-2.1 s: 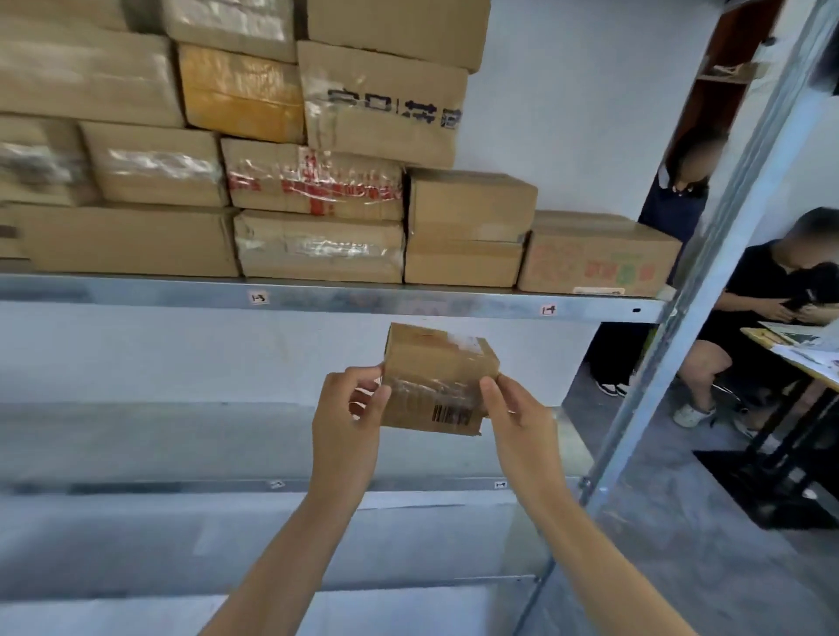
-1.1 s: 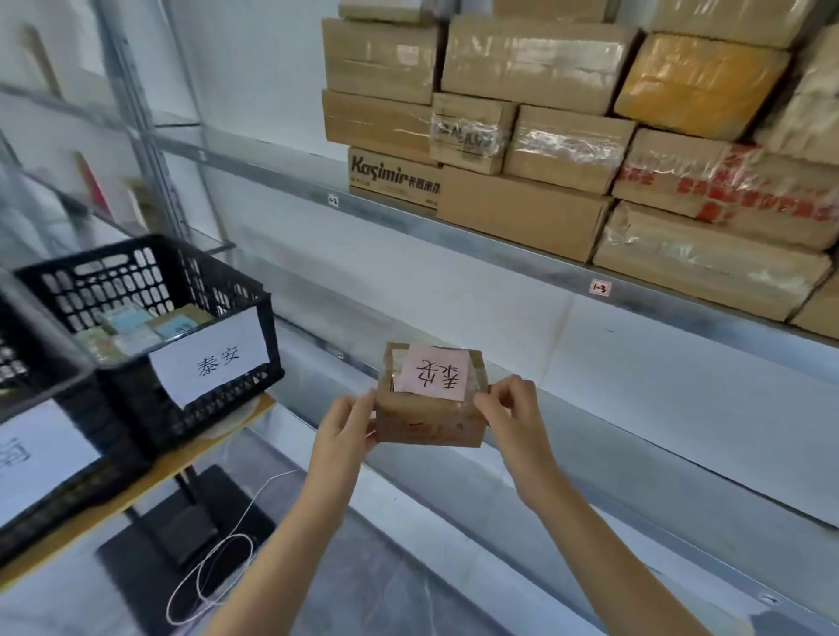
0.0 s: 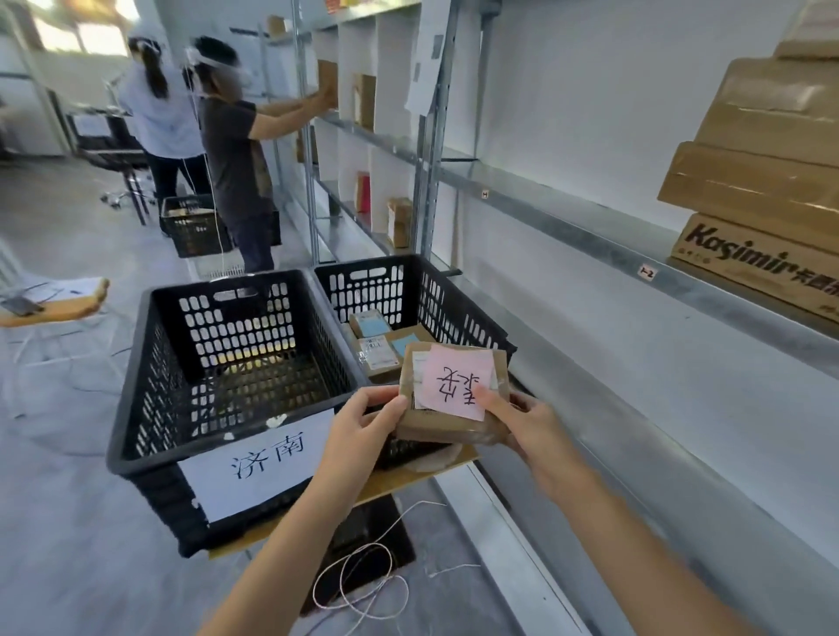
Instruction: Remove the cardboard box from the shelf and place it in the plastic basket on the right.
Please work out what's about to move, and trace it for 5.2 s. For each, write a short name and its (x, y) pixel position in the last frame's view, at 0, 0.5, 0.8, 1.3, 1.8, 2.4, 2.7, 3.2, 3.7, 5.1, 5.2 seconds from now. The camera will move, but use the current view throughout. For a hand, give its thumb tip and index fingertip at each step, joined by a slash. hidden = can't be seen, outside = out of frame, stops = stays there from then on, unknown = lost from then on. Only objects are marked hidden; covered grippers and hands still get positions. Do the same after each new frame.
small cardboard box with pink note: (454, 392) (456, 299) (438, 290) (409, 284) (401, 291) (400, 304) (400, 307) (402, 313) (403, 319) stops
left hand: (400, 397)/(404, 391) (416, 313)/(404, 299) (402, 313)/(388, 301) (381, 288)/(369, 278) (371, 285)/(362, 280) (371, 289)/(361, 284) (371, 292)/(362, 286) (373, 293)/(366, 286) (372, 298)/(364, 291) (435, 308)/(420, 278) (440, 311)/(427, 281)
right hand: (474, 391)/(480, 391) (473, 292)/(470, 303) (449, 286)/(451, 294) (417, 278)/(425, 282) (407, 283)/(419, 282) (410, 292)/(418, 293) (412, 298)/(420, 297) (404, 319)/(418, 299) (393, 326)/(408, 310) (462, 292)/(466, 271) (469, 299)/(474, 275)

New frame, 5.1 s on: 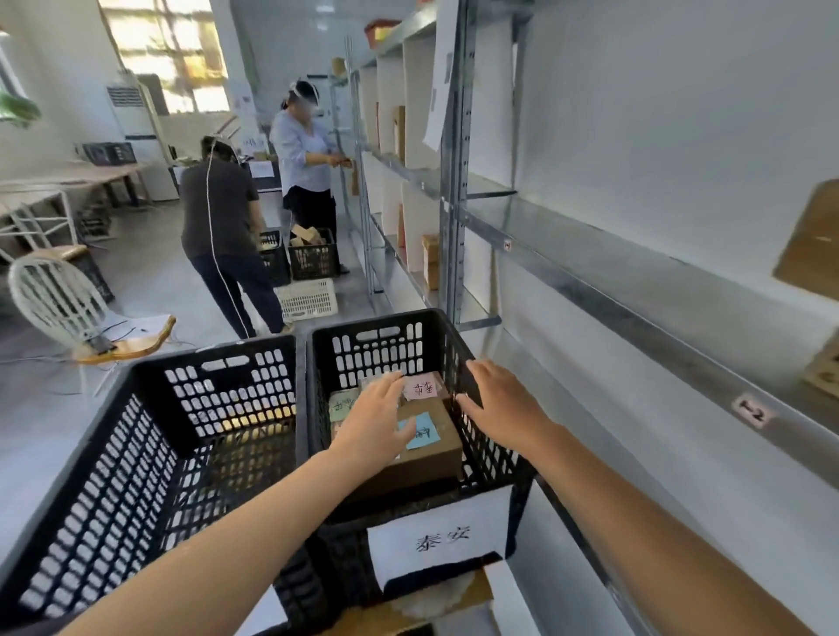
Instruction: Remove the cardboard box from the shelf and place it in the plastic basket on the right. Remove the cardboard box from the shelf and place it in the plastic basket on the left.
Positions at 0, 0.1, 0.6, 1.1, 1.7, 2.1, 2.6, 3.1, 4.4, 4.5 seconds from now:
left hand: (417, 413)/(403, 368) (419, 424)/(408, 376) (538, 593)/(531, 492) unknown
right hand: (456, 391)/(468, 356) (461, 407)/(475, 367) (601, 608)/(635, 534) unknown

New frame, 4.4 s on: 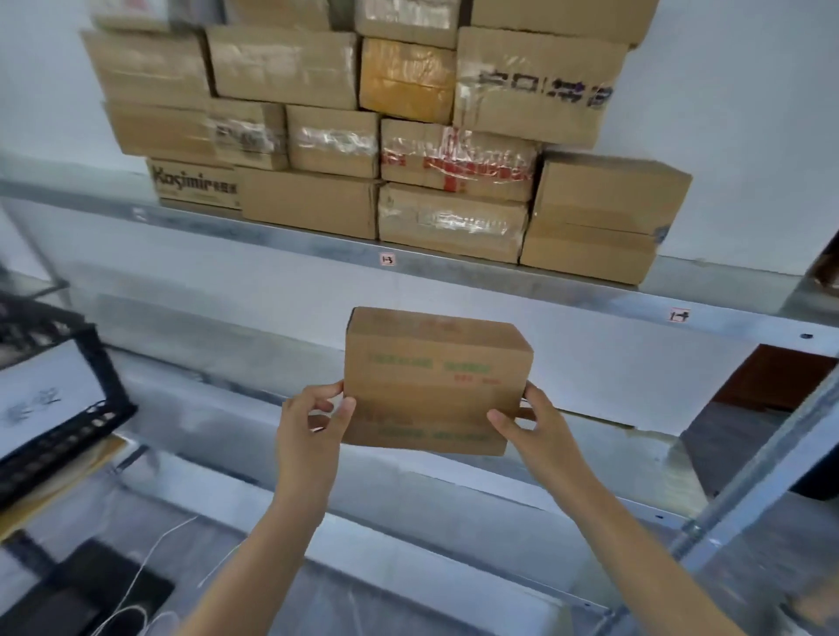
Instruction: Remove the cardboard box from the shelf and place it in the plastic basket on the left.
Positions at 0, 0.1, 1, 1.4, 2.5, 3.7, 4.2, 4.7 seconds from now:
cardboard box with red-green print and blue note: (435, 382) (411, 378) (219, 379) (84, 357) outside outside outside outside
left hand: (348, 398)/(347, 392) (320, 402)/(328, 405) (109, 414)/(137, 426) outside/(7, 399) outside outside outside outside
right hand: (490, 409)/(506, 377) (467, 409)/(484, 381) (296, 341)/(308, 368) (171, 336)/(187, 329) outside outside outside outside

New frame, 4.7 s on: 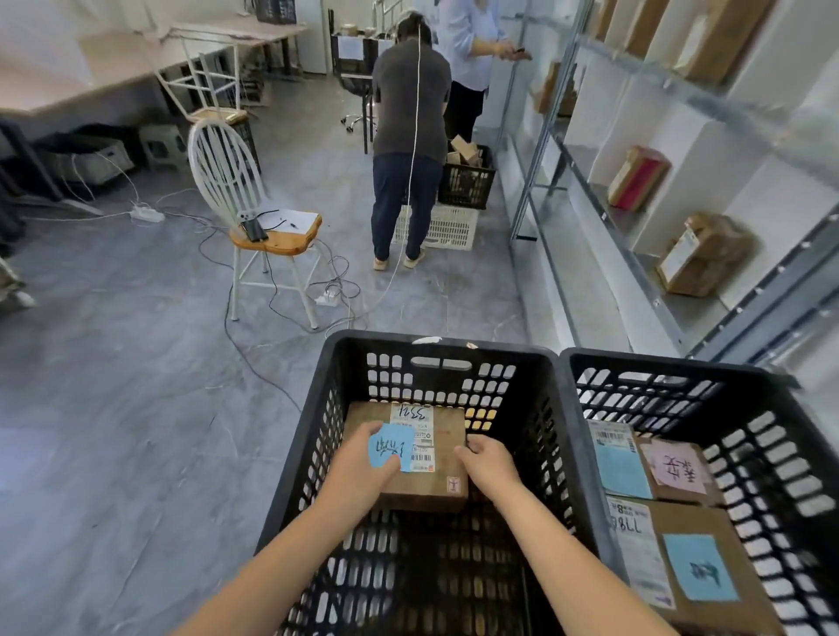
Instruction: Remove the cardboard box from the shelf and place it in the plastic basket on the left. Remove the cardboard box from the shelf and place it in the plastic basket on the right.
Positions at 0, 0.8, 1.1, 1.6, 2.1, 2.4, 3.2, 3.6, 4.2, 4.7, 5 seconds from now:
left hand: (394, 458)/(383, 423) (526, 494)/(513, 420) outside unknown
right hand: (458, 448)/(450, 442) (629, 512)/(634, 450) outside unknown

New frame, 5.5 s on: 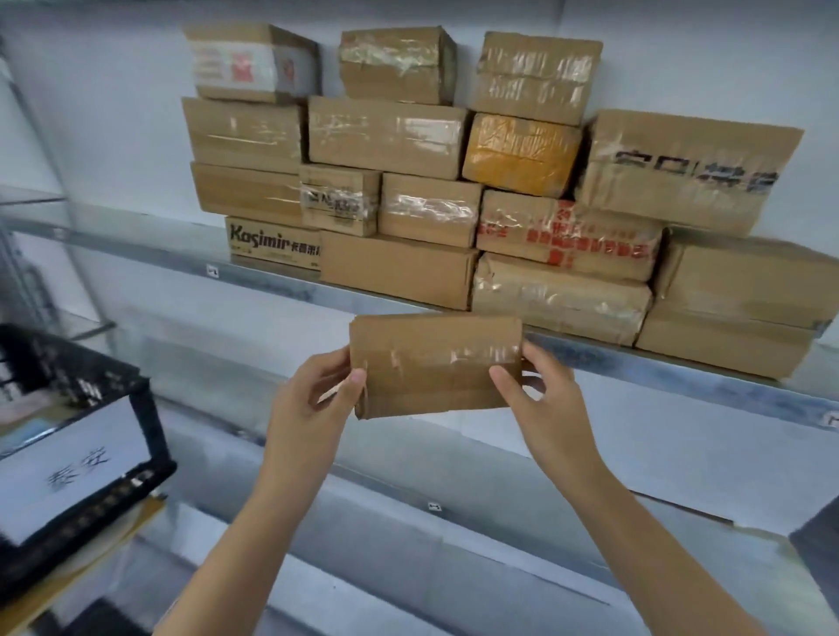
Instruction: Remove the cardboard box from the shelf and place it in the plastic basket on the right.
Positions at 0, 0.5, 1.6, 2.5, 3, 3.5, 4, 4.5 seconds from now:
flat plain cardboard box with yellow note: (435, 363) (350, 386) (73, 390) outside outside outside (9, 501) outside
left hand: (356, 372)/(359, 353) (285, 422)/(281, 404) outside outside outside outside outside outside
right hand: (493, 367)/(497, 341) (433, 369)/(432, 394) (171, 357)/(197, 383) (18, 353)/(39, 359) (24, 417)/(30, 422) (35, 460)/(28, 465) (32, 479)/(48, 486) (38, 398)/(41, 404)

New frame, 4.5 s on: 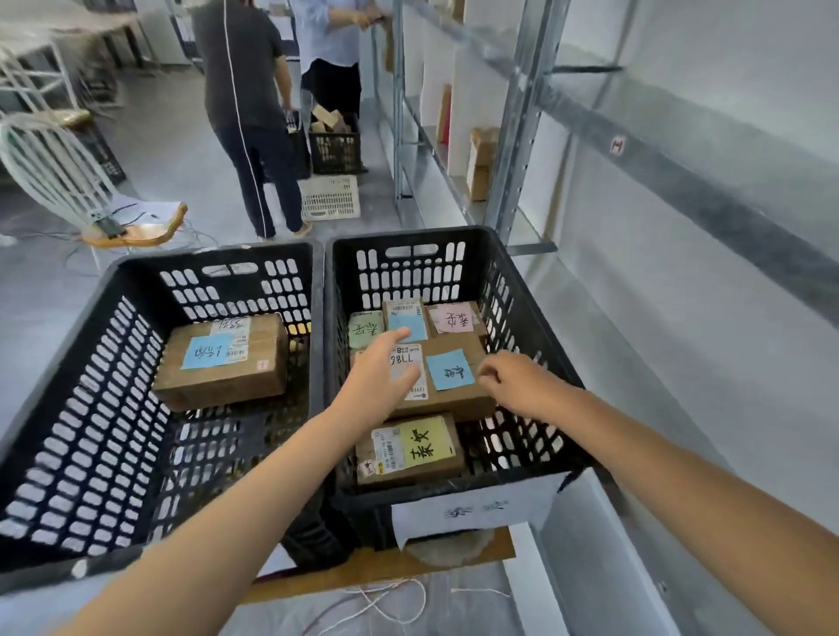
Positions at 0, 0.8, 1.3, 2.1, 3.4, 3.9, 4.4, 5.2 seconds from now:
left hand: (417, 362)/(409, 326) (546, 626)/(557, 505) unknown
right hand: (478, 377)/(476, 379) outside/(717, 605) unknown

